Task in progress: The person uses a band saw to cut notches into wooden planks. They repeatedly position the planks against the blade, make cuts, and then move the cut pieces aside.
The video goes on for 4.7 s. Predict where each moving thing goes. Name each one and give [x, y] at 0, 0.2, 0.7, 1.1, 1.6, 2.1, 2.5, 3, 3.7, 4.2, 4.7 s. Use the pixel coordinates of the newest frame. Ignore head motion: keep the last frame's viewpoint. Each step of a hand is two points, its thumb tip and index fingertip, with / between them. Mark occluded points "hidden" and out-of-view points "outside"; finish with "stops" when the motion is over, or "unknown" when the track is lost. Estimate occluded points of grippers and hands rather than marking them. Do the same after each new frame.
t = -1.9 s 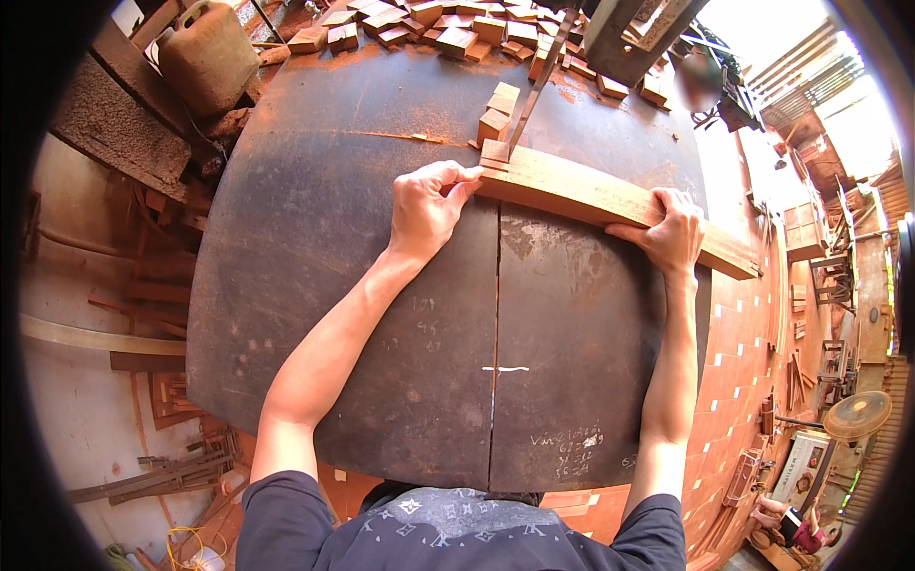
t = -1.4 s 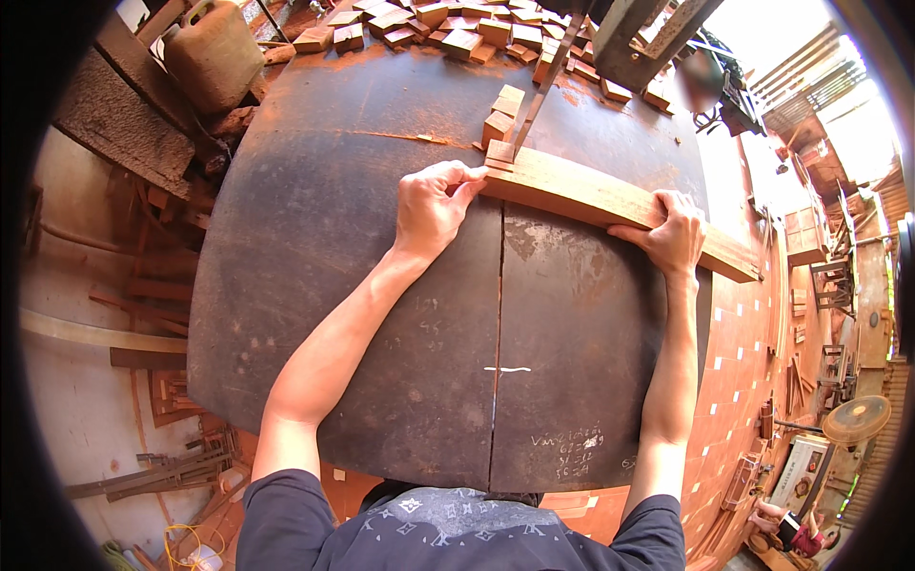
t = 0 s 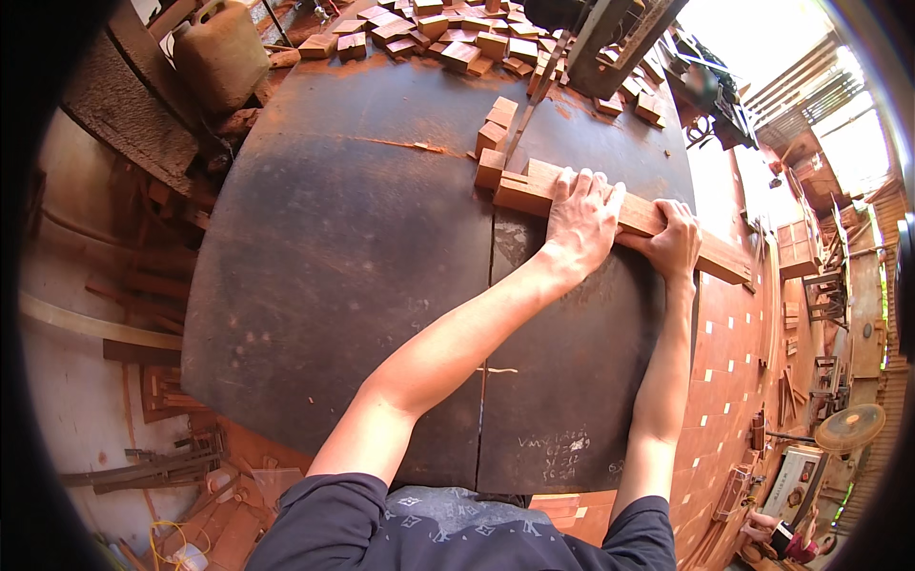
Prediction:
long wooden plank with slotted ends: [629, 216] [631, 215] [630, 213] [631, 212] [584, 285] [396, 239] [362, 203] [362, 178] [366, 173] stops
left hand: [616, 225]/[617, 182] [616, 225]/[617, 182] [614, 223]/[618, 180] [614, 222]/[617, 179] [557, 309]/[552, 256] [344, 261]/[340, 194] [317, 222]/[305, 180] [317, 197]/[310, 153] [323, 193]/[311, 150] stops
right hand: [615, 233]/[654, 208] [616, 233]/[655, 208] [618, 230]/[655, 204] [617, 228]/[655, 203] [611, 304]/[655, 259] [561, 300]/[569, 293] [514, 261]/[517, 248] [512, 236]/[516, 228] stops

